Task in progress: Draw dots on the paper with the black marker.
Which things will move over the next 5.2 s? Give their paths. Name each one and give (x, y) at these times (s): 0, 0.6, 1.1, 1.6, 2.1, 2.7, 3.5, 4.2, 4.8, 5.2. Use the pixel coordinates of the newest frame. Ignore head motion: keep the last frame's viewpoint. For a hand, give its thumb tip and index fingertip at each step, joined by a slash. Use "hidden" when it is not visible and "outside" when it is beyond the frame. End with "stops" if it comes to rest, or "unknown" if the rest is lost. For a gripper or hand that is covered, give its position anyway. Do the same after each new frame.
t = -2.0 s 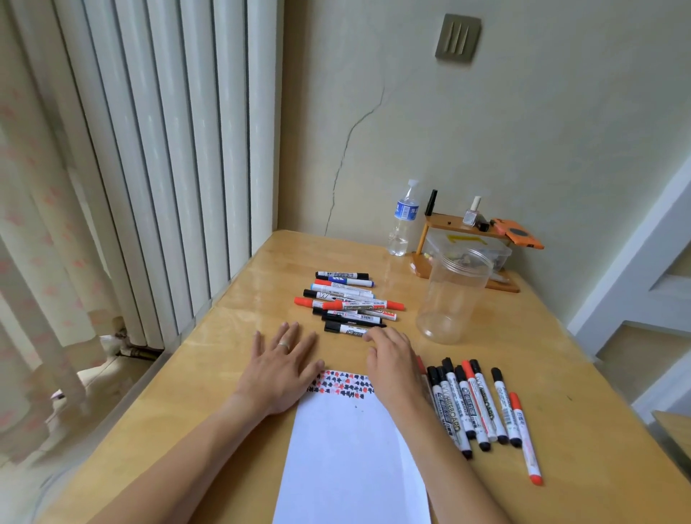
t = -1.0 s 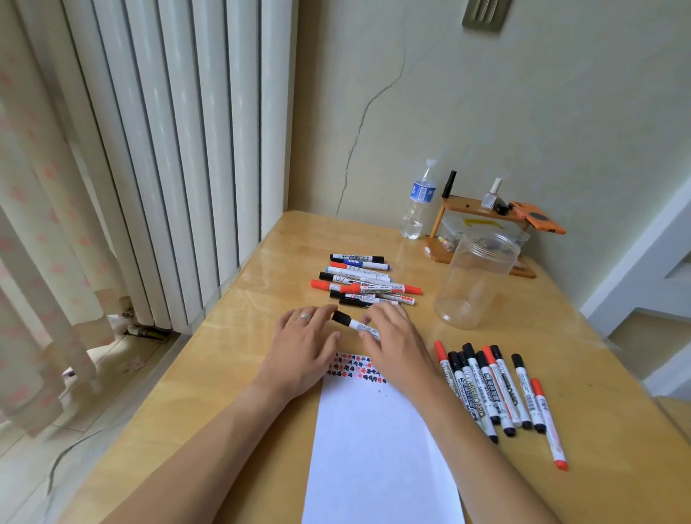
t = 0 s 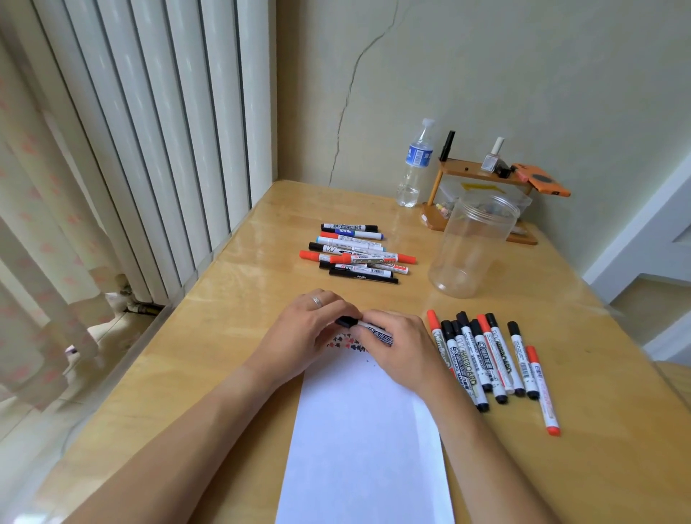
black whiteboard marker with white barrel: (369, 330) (378, 321) (385, 310) (393, 316) (402, 308) (413, 334) (411, 335) (412, 335) (415, 333) (405, 334)
wide black marker cap: (345, 321) (331, 305) (331, 299) stops
left hand: (343, 325)/(355, 314) (332, 311)/(337, 304) (333, 302)/(339, 291) (329, 344)/(330, 311) (329, 361)/(335, 319) (330, 358)/(335, 318) (330, 358)/(335, 318) (329, 358)/(335, 317) (329, 357)/(335, 320) (320, 303)/(323, 287)
right hand: (356, 325)/(350, 325) (370, 317)/(372, 330) (389, 316)/(379, 307) (395, 301)/(387, 293) (384, 303)/(379, 305) (384, 335)/(393, 344) (381, 339)/(393, 345) (382, 340)/(392, 349) (386, 339)/(396, 346) (376, 331)/(377, 326)

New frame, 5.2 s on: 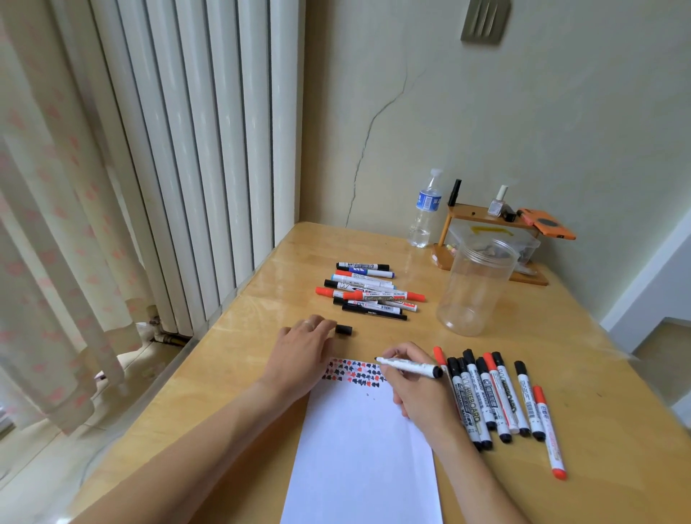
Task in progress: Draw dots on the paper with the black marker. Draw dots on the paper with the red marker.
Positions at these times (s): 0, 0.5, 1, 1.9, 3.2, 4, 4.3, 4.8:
black whiteboard marker with white barrel: (409, 367) (397, 362) (383, 365) (376, 380) (482, 378) (487, 390) stops
wide black marker cap: (343, 330) (349, 340) (349, 352) (349, 367) hidden hidden hidden hidden
left hand: (332, 336)/(335, 321) (337, 343)/(354, 336) (340, 356)/(353, 348) (353, 372)/(358, 366) (335, 372)/(342, 353) (338, 367)/(342, 356) (334, 357)/(341, 354) (333, 357)/(339, 351)
right hand: (383, 364)/(384, 359) (384, 356)/(388, 356) (371, 368)/(373, 360) (365, 384)/(378, 377) (482, 388)/(491, 385) (454, 363)/(457, 355) (399, 326)/(388, 311) (384, 305)/(375, 292)

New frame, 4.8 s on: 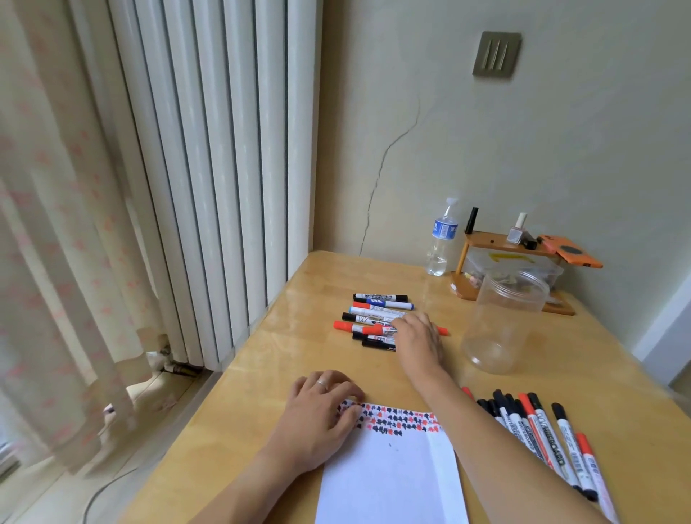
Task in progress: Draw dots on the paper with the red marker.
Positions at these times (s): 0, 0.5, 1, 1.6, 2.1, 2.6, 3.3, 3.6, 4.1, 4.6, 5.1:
red whiteboard marker with white barrel: (389, 330) (390, 374) (382, 426) (375, 432) (412, 415) (425, 415) (463, 417) (449, 425) stops
red marker cap: (371, 330) (373, 364) (371, 421) (366, 424) (354, 387) (363, 383) stops
left hand: (357, 402)/(362, 394) (357, 402)/(358, 374) (368, 417)/(374, 409) (363, 414)/(357, 423) (361, 390)/(361, 382) (358, 401)/(361, 360) (357, 443)/(359, 395) (360, 444)/(358, 397) (362, 467)/(358, 403) (357, 450)/(357, 399) (357, 446)/(357, 399)
right hand: (406, 340)/(395, 326) (402, 387)/(400, 373) (380, 430)/(384, 430) (368, 432)/(373, 423) (410, 418)/(412, 411) (417, 411)/(422, 395) (435, 395)/(434, 406) (413, 411)/(416, 412) (419, 420)/(432, 432) stops

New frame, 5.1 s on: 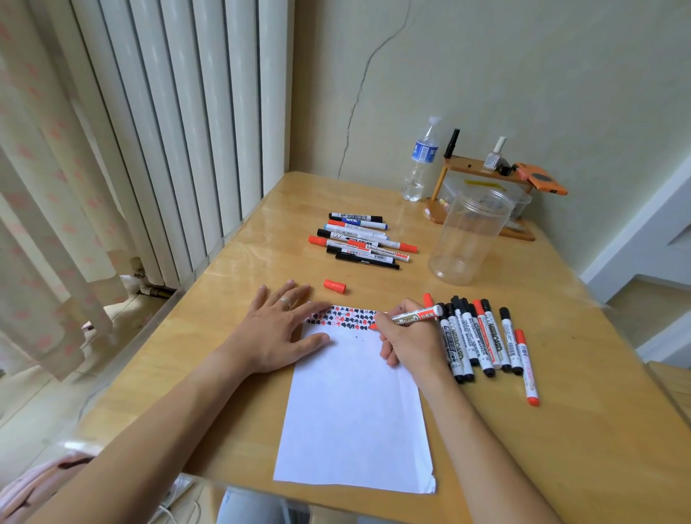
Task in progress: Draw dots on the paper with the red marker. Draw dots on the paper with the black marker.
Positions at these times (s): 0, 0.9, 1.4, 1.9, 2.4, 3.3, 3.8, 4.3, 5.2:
red whiteboard marker with white barrel: (409, 318) (409, 318) (412, 319) (405, 316) (397, 315) (374, 316) (372, 323) (376, 314) hidden
red marker cap: (335, 286) (335, 286) (335, 286) (338, 288) (341, 304) (347, 307) (349, 318) (361, 300) hidden
left hand: (327, 334)/(329, 299) (325, 332)/(329, 299) (326, 330)/(330, 300) (329, 286)/(341, 269) (334, 306)/(345, 297) (339, 306)/(350, 300) (339, 313)/(351, 309) (334, 305)/(351, 286) (321, 270)/(318, 249)
right hand: (380, 317)/(391, 325) (380, 319)/(390, 325) (381, 320)/(391, 326) (374, 312)/(374, 310) (380, 307)/(380, 310) (365, 325)/(372, 319) (360, 326)/(374, 328) (373, 317)/(382, 320) (391, 280)/(389, 283)

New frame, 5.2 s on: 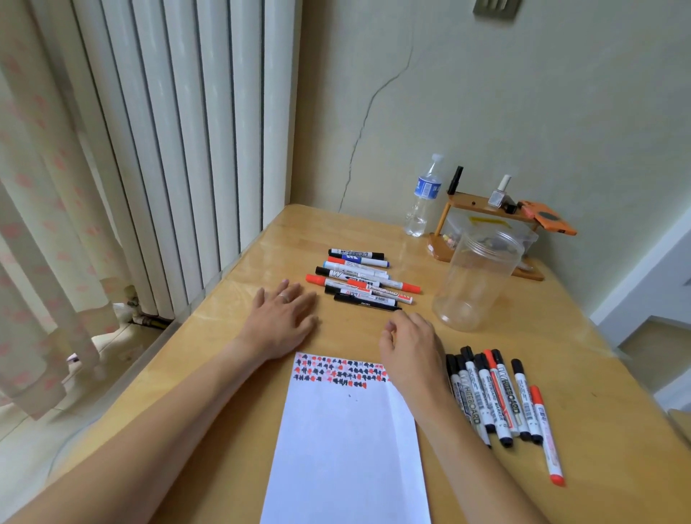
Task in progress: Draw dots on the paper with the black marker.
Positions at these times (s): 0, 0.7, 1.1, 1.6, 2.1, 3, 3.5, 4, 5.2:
slim all-black marker: (366, 303) (358, 302) (348, 319) (360, 344) (381, 333) (397, 359) (413, 367) (406, 369) (403, 368)
slim black marker cap: (342, 297) (341, 299) (329, 318) (353, 341) (336, 318) hidden hidden hidden hidden
left hand: (318, 313)/(315, 290) (319, 316)/(317, 289) (322, 309)/(327, 292) (352, 338)/(346, 348) (340, 320)/(341, 317) (348, 350)/(359, 315) (349, 355)/(358, 318) stops
right hand: (394, 327)/(391, 330) (372, 307)/(371, 302) (371, 326)/(366, 320) (361, 348)/(367, 350) (378, 335)/(380, 322) (377, 348)/(374, 346) (377, 370)/(396, 380) stops

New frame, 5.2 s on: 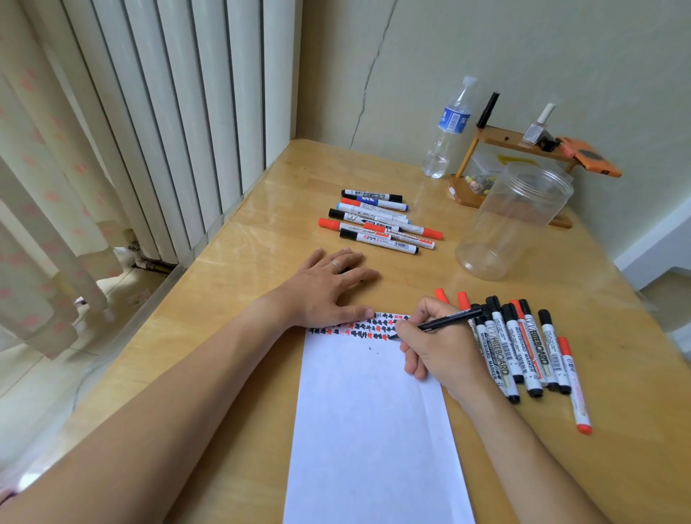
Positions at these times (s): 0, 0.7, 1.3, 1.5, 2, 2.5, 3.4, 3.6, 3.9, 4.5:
slim all-black marker: (439, 322) (448, 315) (429, 309) (412, 305) (404, 307) (411, 318) (457, 315) (446, 304) stops
slim black marker cap: hidden (353, 276) (368, 281) (375, 289) (372, 293) (382, 305) (439, 299) (435, 296) (435, 296) hidden
left hand: (372, 308)/(377, 271) (350, 279)/(362, 262) (371, 289)/(377, 279) (378, 296)/(382, 288) (379, 298)/(385, 293) (377, 305)/(387, 301) (363, 290)/(361, 254) (362, 289)/(361, 253) (361, 288)/(360, 253) (354, 273)/(359, 253)
right hand: (400, 324)/(418, 335) (403, 308)/(420, 322) (415, 304)/(413, 305) (396, 309)/(398, 301) (395, 315)/(403, 310) (399, 309)/(411, 333) (442, 313)/(457, 309) (433, 314)/(451, 306) (430, 293)/(445, 292) (379, 244)/(382, 239)

